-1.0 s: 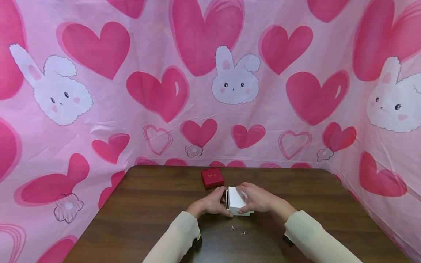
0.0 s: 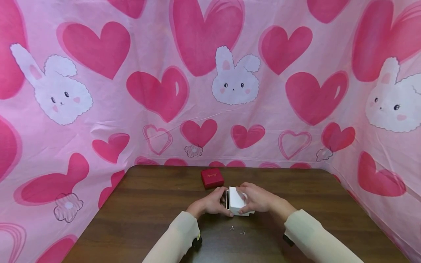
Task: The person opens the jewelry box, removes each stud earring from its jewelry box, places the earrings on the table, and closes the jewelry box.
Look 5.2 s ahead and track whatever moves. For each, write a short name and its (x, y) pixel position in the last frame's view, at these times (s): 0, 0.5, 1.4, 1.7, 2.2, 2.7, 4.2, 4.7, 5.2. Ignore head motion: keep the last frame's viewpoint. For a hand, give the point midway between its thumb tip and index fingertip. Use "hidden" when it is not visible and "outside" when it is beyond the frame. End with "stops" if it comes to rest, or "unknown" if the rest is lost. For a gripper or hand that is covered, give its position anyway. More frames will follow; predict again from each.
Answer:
white jewelry box lid: (241, 199) (241, 199) (243, 198) (244, 198) (245, 198) (248, 198) (252, 198) stops
right hand: (238, 203) (238, 204) (243, 207) (244, 207) (245, 208) (248, 208) (252, 207) stops

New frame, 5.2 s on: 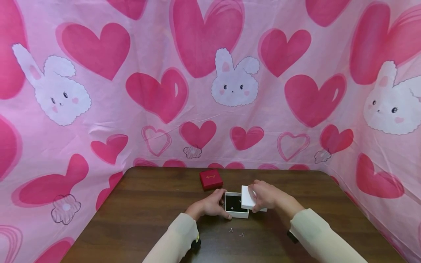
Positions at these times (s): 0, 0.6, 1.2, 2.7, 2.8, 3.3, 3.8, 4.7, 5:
right hand: (254, 208) (254, 207) (253, 205) (253, 202) (253, 201) (254, 201) (254, 200) stops

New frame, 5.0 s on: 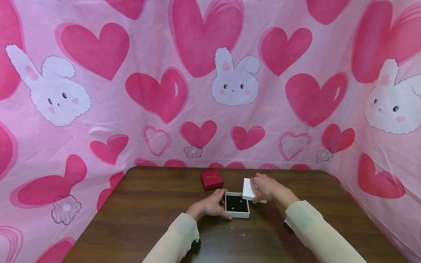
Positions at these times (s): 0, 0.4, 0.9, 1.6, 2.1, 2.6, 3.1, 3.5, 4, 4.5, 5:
white jewelry box lid: (255, 190) (255, 190) (258, 191) (264, 191) (267, 193) (271, 194) (273, 193) (276, 191) (280, 192) (282, 192) (283, 194)
right hand: (255, 198) (255, 198) (258, 198) (264, 200) (268, 201) (272, 202) (272, 197) (275, 195) (280, 197) stops

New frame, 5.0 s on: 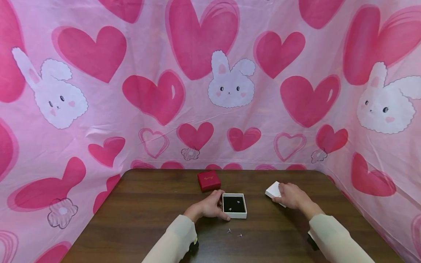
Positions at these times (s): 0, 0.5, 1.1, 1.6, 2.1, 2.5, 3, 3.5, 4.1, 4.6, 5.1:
right hand: (278, 199) (279, 199) (279, 200) (280, 199) (277, 198) (275, 199) (271, 200) (259, 198) (249, 199) (243, 201) (240, 203)

